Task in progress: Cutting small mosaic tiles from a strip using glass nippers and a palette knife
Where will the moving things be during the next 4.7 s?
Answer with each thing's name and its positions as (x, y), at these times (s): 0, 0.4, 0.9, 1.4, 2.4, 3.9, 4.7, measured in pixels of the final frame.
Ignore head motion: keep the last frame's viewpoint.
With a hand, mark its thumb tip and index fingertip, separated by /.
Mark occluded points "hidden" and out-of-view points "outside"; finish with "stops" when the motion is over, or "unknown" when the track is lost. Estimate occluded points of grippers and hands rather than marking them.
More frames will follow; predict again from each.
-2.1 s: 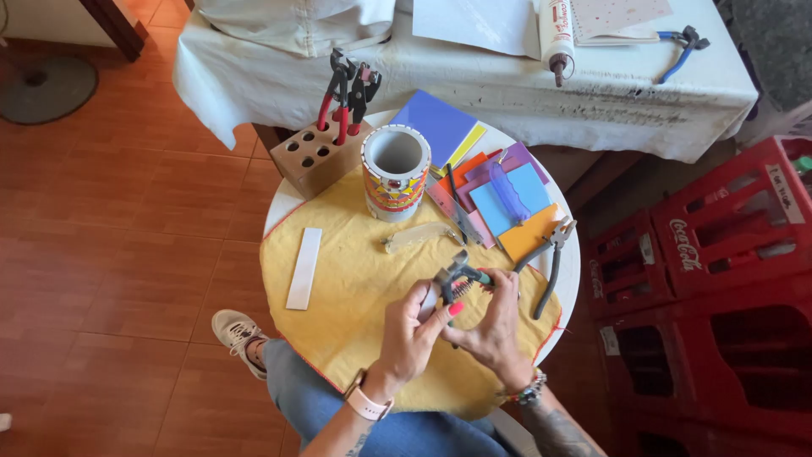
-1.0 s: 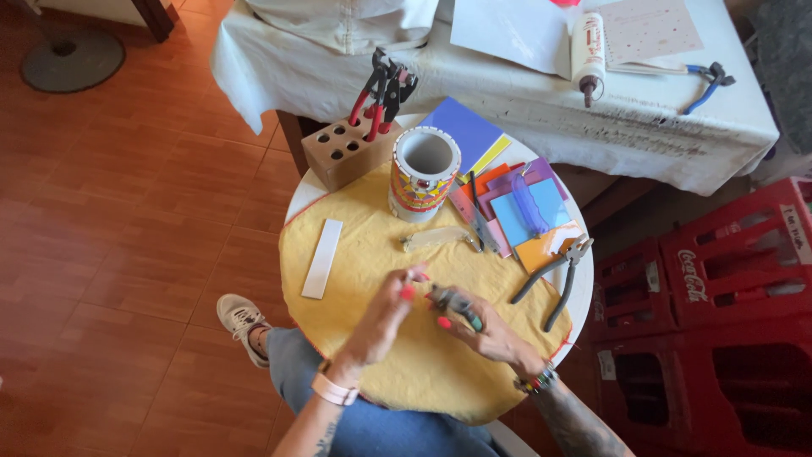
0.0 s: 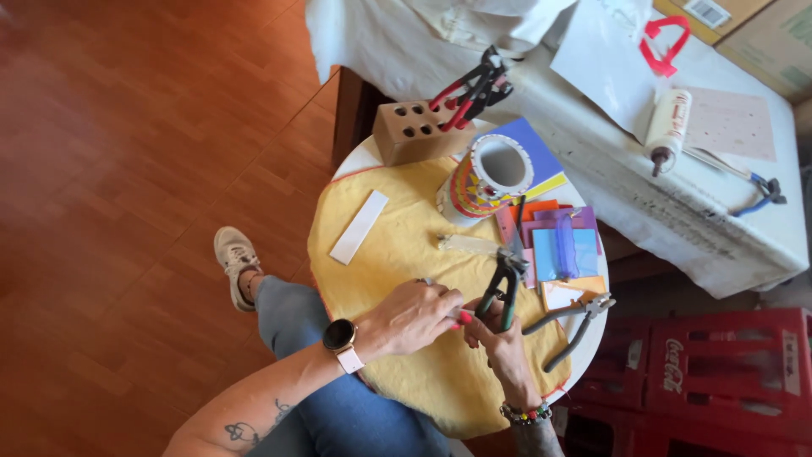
green-handled tile nippers: (504, 286) (512, 278) (492, 292) (485, 300) (485, 291) (497, 304) (495, 306)
narrow white glass strip: (429, 283) (430, 277) (413, 275) (418, 277) (413, 276) (419, 279) (429, 278)
left hand: (456, 322)/(450, 309) (440, 299)/(432, 278) (424, 278)/(426, 271) (428, 281)/(431, 273) (421, 276)/(423, 271) (426, 279)/(428, 275) (428, 275)/(429, 269)
right hand: (462, 314)/(463, 313) (458, 299)/(466, 299) (501, 311)/(502, 300) (501, 316)/(504, 303) (498, 313)/(509, 302) (515, 330)/(507, 309) (516, 326)/(518, 316)

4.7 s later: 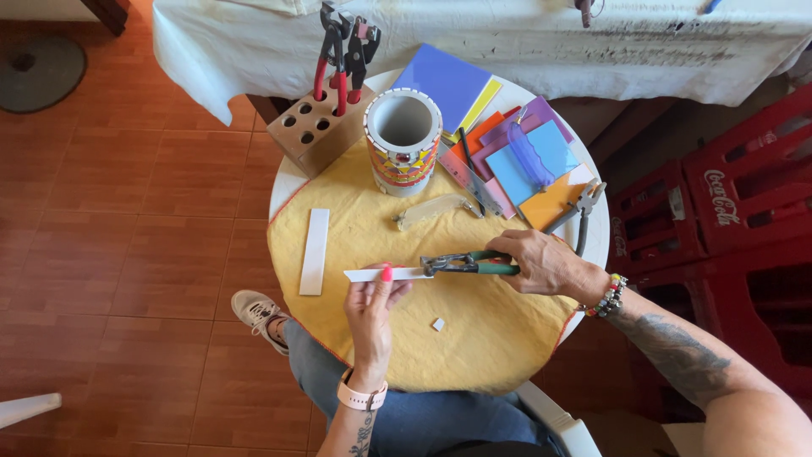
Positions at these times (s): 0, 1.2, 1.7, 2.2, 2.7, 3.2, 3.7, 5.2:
narrow white glass strip: (388, 274) (394, 274) (395, 270) (402, 271) (398, 270) (402, 276) (400, 276) (406, 281)

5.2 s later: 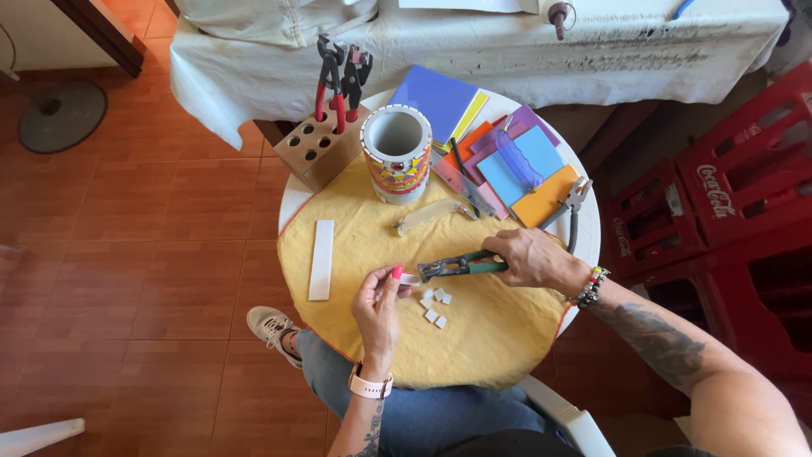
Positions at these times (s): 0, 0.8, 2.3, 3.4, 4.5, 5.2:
green-handled tile nippers: (462, 265) (459, 268) (458, 264) (462, 265) (498, 253) (513, 179)
narrow white glass strip: (407, 279) (409, 278) (414, 279) (408, 297) hidden hidden
wide white glass strip: (321, 260) (321, 260) (321, 260) (321, 260) (320, 252) (359, 288)
left hand: (395, 270)/(397, 267) (398, 273)/(401, 269) (405, 275)/(406, 272) (379, 271)/(411, 258) (327, 270)/(307, 265) (352, 296)/(352, 290)
right hand: (489, 273)/(494, 261) (481, 281)/(492, 271) (479, 278)/(488, 264) (486, 275)/(490, 263) (488, 273)/(480, 273) (508, 213)/(538, 198)

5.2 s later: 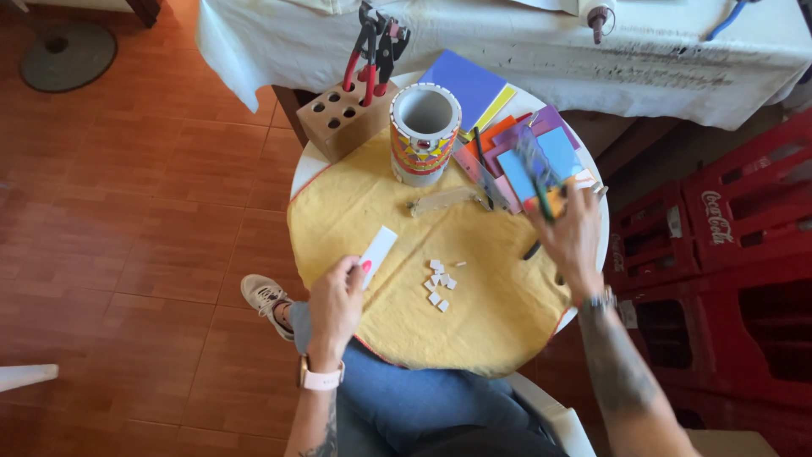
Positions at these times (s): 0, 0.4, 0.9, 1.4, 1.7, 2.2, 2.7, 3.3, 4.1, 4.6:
green-handled tile nippers: (538, 171) (552, 160) (554, 217) (524, 156) (519, 159) (518, 169) stops
wide white glass strip: (372, 259) (391, 258) (382, 269) (373, 279) stops
clear-handled glass cutter: (445, 198) (445, 198) (454, 196) (362, 229) (368, 269) (388, 287) stops
bunch of small white mosaic tiles: (439, 283) (439, 283) (439, 283) (439, 283) (439, 283) (439, 283) (438, 293) (446, 282) (444, 216) (444, 216)
left hand: (363, 266)/(363, 261) (398, 263)/(391, 241) (436, 201)/(438, 195) (363, 247)/(354, 223) (369, 278)/(366, 254) (391, 297)/(402, 284) (392, 301)/(399, 290) stops
right hand: (528, 205)/(559, 194) (533, 195)/(575, 171) (533, 250)/(575, 216) (513, 192)/(550, 158) (502, 191)/(545, 156) (419, 315)/(419, 264) (441, 305)/(432, 291) (447, 298)/(437, 288) (448, 292)/(453, 279) (442, 271)/(431, 268)

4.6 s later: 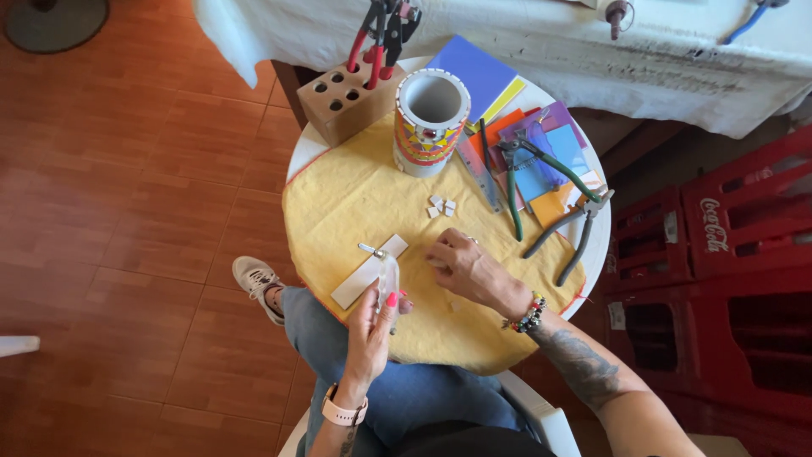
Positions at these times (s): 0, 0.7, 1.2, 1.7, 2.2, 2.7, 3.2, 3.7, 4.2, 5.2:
wide white glass strip: (367, 273) (367, 273) (367, 273) (367, 273) (389, 264) (412, 267) (432, 279) (441, 270) stops
clear-handled glass cutter: (390, 283) (389, 282) (391, 281) (446, 277) (501, 276) (482, 273) (491, 278) (517, 285) (509, 280) (511, 315)
left hand: (391, 297)/(398, 285) (391, 297)/(397, 281) (395, 297)/(399, 287) (455, 321)/(444, 274) (381, 280)/(371, 270) (420, 263)/(401, 251) (412, 297)/(396, 261) (412, 295)/(395, 259) (412, 295)/(395, 258) (465, 292)/(474, 267)
right hand: (442, 266)/(431, 261) (453, 232)/(454, 207) (464, 279)/(457, 282) (439, 282)/(428, 277) (495, 270)/(485, 271) (442, 287)/(458, 289) (466, 293)/(484, 296) (518, 300)/(512, 276) (514, 292)/(511, 278) (502, 292)/(490, 310)

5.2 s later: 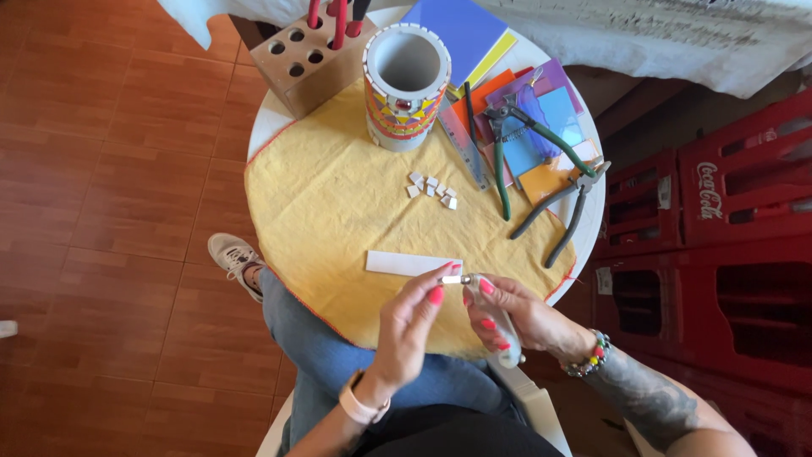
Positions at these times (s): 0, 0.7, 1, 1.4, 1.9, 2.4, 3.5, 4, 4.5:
clear-handled glass cutter: (492, 311) (482, 253) (483, 254) (486, 269) (483, 271) (480, 273) (476, 270) (472, 271) (464, 271)
left hand: (440, 294)/(450, 263) (458, 291)/(446, 248) (445, 294)/(431, 241) (400, 300)/(368, 248) (392, 308)/(366, 253) (393, 319)/(368, 255) stops
right hand: (483, 287)/(470, 305) (486, 267)/(483, 246) (492, 268)/(487, 247) (490, 279)/(499, 270) (492, 280)/(503, 274) (486, 288)/(501, 276) (480, 285)/(498, 273) (480, 284)/(493, 274) (473, 282)/(482, 271)

